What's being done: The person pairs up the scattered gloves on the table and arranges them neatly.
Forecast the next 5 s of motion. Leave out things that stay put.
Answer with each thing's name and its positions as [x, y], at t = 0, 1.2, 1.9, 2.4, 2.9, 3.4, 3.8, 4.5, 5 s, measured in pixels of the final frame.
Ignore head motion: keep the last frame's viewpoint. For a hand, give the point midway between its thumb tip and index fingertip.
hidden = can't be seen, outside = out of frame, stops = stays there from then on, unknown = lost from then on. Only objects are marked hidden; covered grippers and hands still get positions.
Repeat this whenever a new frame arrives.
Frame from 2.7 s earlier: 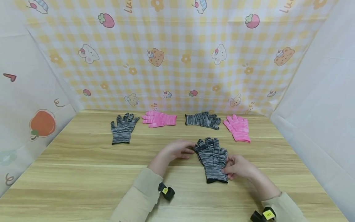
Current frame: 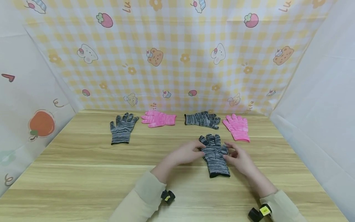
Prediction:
left hand: [204, 151] [213, 183] [213, 184] stops
right hand: [223, 149] [223, 152] [226, 152] [226, 152] [222, 144] [216, 143] [216, 143] [212, 144] [209, 145]

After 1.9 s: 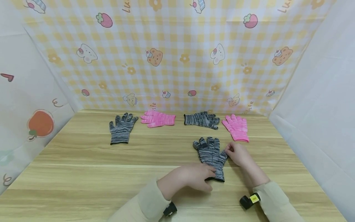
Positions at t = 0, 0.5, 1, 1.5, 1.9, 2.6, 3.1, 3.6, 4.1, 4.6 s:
right hand: [225, 152] [225, 152] [221, 144] [216, 143] [215, 143] [211, 144] [208, 145] [208, 146] [208, 146] [203, 148]

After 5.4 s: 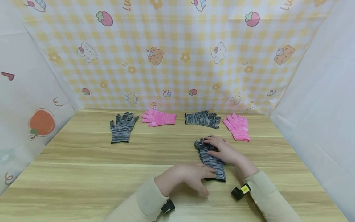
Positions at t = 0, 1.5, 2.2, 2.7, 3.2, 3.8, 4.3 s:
right hand: [204, 147] [200, 148] [199, 149] [199, 149] [207, 140] [208, 156] [203, 177]

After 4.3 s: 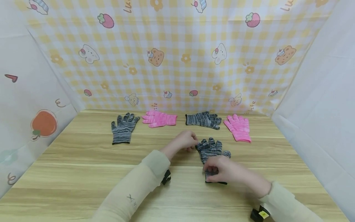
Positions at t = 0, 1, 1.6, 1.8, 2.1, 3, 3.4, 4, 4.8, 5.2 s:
left hand: [196, 144] [194, 144] [195, 144] [194, 141] [192, 131] [184, 118] [185, 116] [184, 116] [186, 119] [190, 120]
right hand: [203, 177] [204, 185] [202, 183] [202, 175] [209, 152] [221, 120] [220, 119] [219, 119] [218, 120] [216, 120]

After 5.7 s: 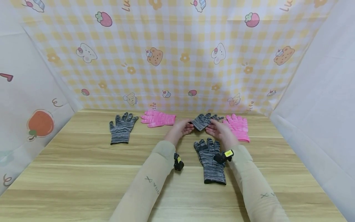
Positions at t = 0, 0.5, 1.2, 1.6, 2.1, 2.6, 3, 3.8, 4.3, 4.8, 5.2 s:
gray striped knit glove: [204, 121] [204, 122] [201, 124] [198, 126] [194, 131] [191, 134] [188, 138] [180, 148] [176, 157] stops
left hand: [190, 120] [192, 124] [191, 123] [189, 123] [187, 124] [183, 127] [178, 132] [168, 139] [163, 149] [162, 148] [163, 151]
right hand: [210, 121] [209, 119] [207, 118] [205, 121] [204, 126] [199, 129] [194, 134] [191, 146] [188, 154] [184, 153] [185, 153]

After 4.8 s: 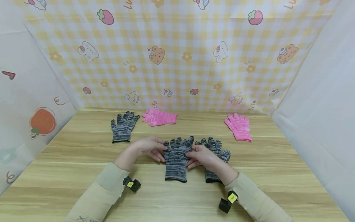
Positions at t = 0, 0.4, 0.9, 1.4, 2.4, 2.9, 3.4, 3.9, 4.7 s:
left hand: [164, 147] [165, 150] [162, 147] [165, 154] [163, 161] [163, 156] [158, 145] [144, 130] [119, 118]

